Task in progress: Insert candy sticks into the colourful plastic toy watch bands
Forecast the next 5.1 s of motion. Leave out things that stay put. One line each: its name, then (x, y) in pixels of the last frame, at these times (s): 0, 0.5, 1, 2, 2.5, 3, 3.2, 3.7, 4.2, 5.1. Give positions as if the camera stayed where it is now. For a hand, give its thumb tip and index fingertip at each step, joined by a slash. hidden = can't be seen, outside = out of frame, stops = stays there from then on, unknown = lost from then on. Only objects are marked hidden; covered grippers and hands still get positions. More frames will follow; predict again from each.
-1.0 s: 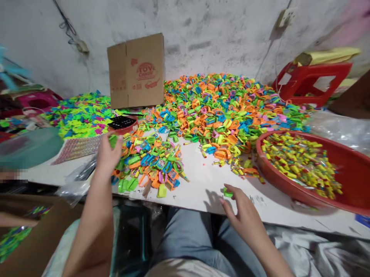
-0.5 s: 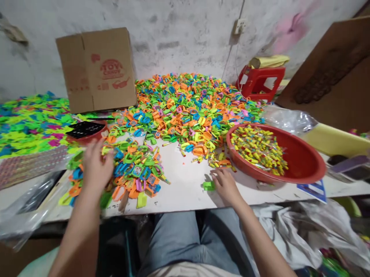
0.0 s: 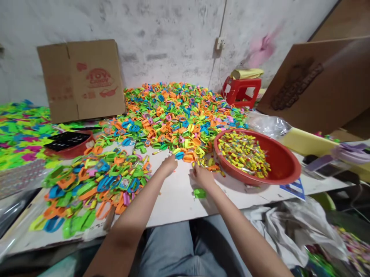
yellow toy watch band: hidden (177, 152) (180, 198) (175, 210) hidden hidden hidden hidden hidden hidden
yellow-capped candy stick: (194, 165) (204, 187) (193, 197) (191, 215) hidden hidden hidden hidden hidden hidden
green toy watch band: (199, 193) (199, 193) (199, 193) (199, 193) (199, 193) (199, 193) (199, 193) (195, 188) (190, 196) (184, 207)
yellow-capped candy stick: hidden hidden hidden hidden hidden hidden hidden (205, 186) (205, 200) (204, 208)
left hand: (179, 160)/(176, 158) (181, 154)/(179, 154) (189, 206)/(185, 189) (182, 209)/(180, 198) (108, 166)/(100, 158) (174, 171)/(177, 164) (185, 165)/(187, 162) (195, 184)/(198, 180) (197, 202)/(192, 188) (192, 213)/(190, 198)
right hand: (192, 172)/(194, 169) (204, 186)/(202, 186) (193, 200)/(190, 197) (185, 215)/(188, 210) (197, 193)/(196, 184) (203, 177)/(200, 171) (205, 177)/(205, 173) (204, 185)/(204, 186) (206, 201)/(203, 200) (209, 212)/(203, 208)

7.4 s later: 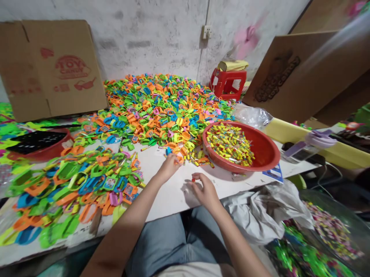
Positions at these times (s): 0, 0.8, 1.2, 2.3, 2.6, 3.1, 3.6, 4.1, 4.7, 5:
orange toy watch band: (178, 156) (173, 200) (173, 206) (170, 206) (170, 211) (176, 216) (177, 219) (173, 209) (179, 221) (179, 224)
yellow-capped candy stick: (195, 180) (190, 200) (189, 203) (181, 204) (184, 205) (195, 225) (196, 224) (189, 217) (201, 251) (204, 253)
left hand: (181, 164)/(179, 163) (180, 205)/(176, 190) (179, 211)/(176, 203) (171, 211)/(173, 213) (172, 212)/(176, 218) (175, 224)/(180, 230) (180, 224)/(182, 230) (177, 216)/(176, 225) (183, 229)/(188, 235) (183, 231)/(183, 240)
right hand: (191, 181)/(191, 179) (190, 203)/(190, 201) (190, 209)/(190, 208) (180, 205)/(179, 201) (177, 208)/(175, 204) (185, 226)/(181, 226) (184, 227)/(181, 229) (185, 232)/(175, 215) (191, 234)/(192, 242) (194, 239)/(197, 245)

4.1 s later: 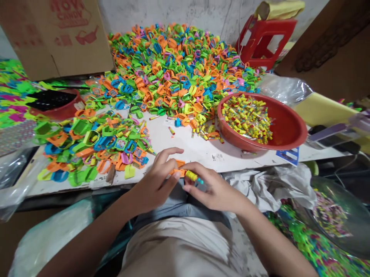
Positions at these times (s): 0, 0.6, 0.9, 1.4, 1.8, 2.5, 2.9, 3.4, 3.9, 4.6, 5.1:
orange toy watch band: (179, 169) (184, 180) (183, 182) (182, 182) (182, 183) (180, 184) (181, 185) (88, 120) (62, 117) (67, 116) (67, 116)
yellow-capped candy stick: (194, 178) (202, 205) (205, 207) (201, 204) (201, 204) (201, 204) (201, 204) (104, 117) hidden hidden hidden
blue toy watch band: (177, 122) (177, 122) (177, 122) (177, 122) (177, 122) (177, 122) (177, 122) (177, 122) (177, 122) (177, 122) (170, 129)
yellow-capped candy stick: (172, 131) (172, 131) (172, 131) (172, 131) (172, 131) (172, 131) (172, 131) (172, 131) (172, 131) (178, 140) (178, 152)
left hand: (181, 176)/(180, 183) (186, 187)/(191, 192) (187, 188)/(186, 195) (186, 184)/(184, 192) (186, 188)/(184, 194) (183, 186)/(185, 192) (183, 187)/(185, 193) (102, 125)/(90, 112) (68, 120)/(63, 113) (178, 119)/(175, 118) (174, 128)/(167, 120)
right hand: (188, 190)/(180, 175) (194, 191)/(193, 198) (196, 196)/(198, 201) (190, 192)/(194, 198) (190, 191)/(194, 201) (186, 193)/(190, 200) (185, 193)/(190, 201) (198, 153)/(207, 168) (198, 162)/(207, 172) (180, 145)/(177, 145) (181, 148)/(180, 150)

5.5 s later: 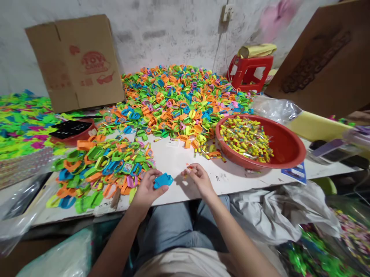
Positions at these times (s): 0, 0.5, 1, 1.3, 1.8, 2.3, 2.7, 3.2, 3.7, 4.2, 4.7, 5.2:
blue toy watch band: (163, 181) (172, 188) (174, 195) (167, 183) (124, 154) hidden hidden hidden hidden hidden hidden hidden
yellow-capped candy stick: (187, 171) (190, 189) (188, 198) (182, 187) hidden hidden hidden hidden hidden hidden hidden hidden
orange toy watch band: hidden hidden (183, 138) (183, 138) (183, 138) (183, 138) (184, 140) (188, 173) (184, 184) (184, 189) (180, 185) (138, 139)
yellow-capped candy stick: hidden hidden hidden hidden hidden (200, 173) (206, 171) (202, 179) (202, 189) (198, 193) (194, 189) (143, 144)
left hand: (168, 185)/(160, 174) (179, 195)/(175, 179) (181, 199)/(179, 186) (171, 185)/(169, 176) (133, 152)/(130, 152) (186, 142)/(184, 143) (187, 145)/(186, 145) (190, 177)/(184, 167) (189, 192)/(185, 172) (189, 193)/(187, 179) (182, 184)/(184, 176) (144, 141)/(141, 138)
right hand: (186, 170)/(186, 169) (191, 189)/(187, 188) (183, 201)/(187, 200) (181, 194)/(186, 186) (201, 162)/(200, 156) (200, 176)/(195, 170) (204, 173)/(202, 170) (200, 180)/(197, 176) (201, 192)/(197, 188) (193, 195)/(197, 195) (188, 190)/(193, 184) (207, 173)/(206, 167)

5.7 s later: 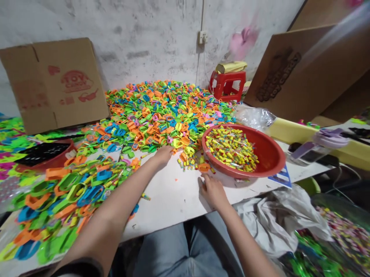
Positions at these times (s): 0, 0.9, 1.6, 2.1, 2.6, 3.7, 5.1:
orange toy watch band: hidden (172, 147) (177, 210) (169, 217) (163, 221) (171, 221) (151, 240)
yellow-capped candy stick: hidden (190, 203) (193, 207) (186, 217) (182, 224) (183, 220) (166, 230)
left hand: (174, 152)/(173, 149) (178, 155)/(175, 156) (185, 214)/(176, 199) (176, 221)/(171, 204) (171, 219)/(166, 220) (168, 222)/(172, 227) (150, 234)/(157, 239)
right hand: (205, 185)/(201, 178) (189, 206)/(188, 207) (193, 209)/(190, 204) (186, 220)/(186, 218) (178, 227)/(178, 226) (182, 230)/(179, 224) (157, 235)/(157, 232)

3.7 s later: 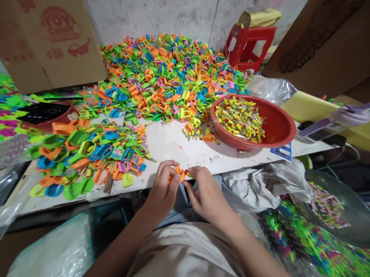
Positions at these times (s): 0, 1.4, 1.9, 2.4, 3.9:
orange toy watch band: (178, 174) (161, 186) (67, 155) (41, 123) hidden
yellow-capped candy stick: (190, 174) (174, 180) (91, 148) hidden hidden
left hand: (176, 175)/(179, 179) (160, 181)/(165, 187) (82, 155)/(76, 150) (42, 124)/(45, 122) (150, 119)/(147, 109)
right hand: (188, 181)/(185, 177) (166, 183)/(165, 181) (170, 186)/(170, 172) (175, 182)/(174, 182) (195, 163)/(190, 160)

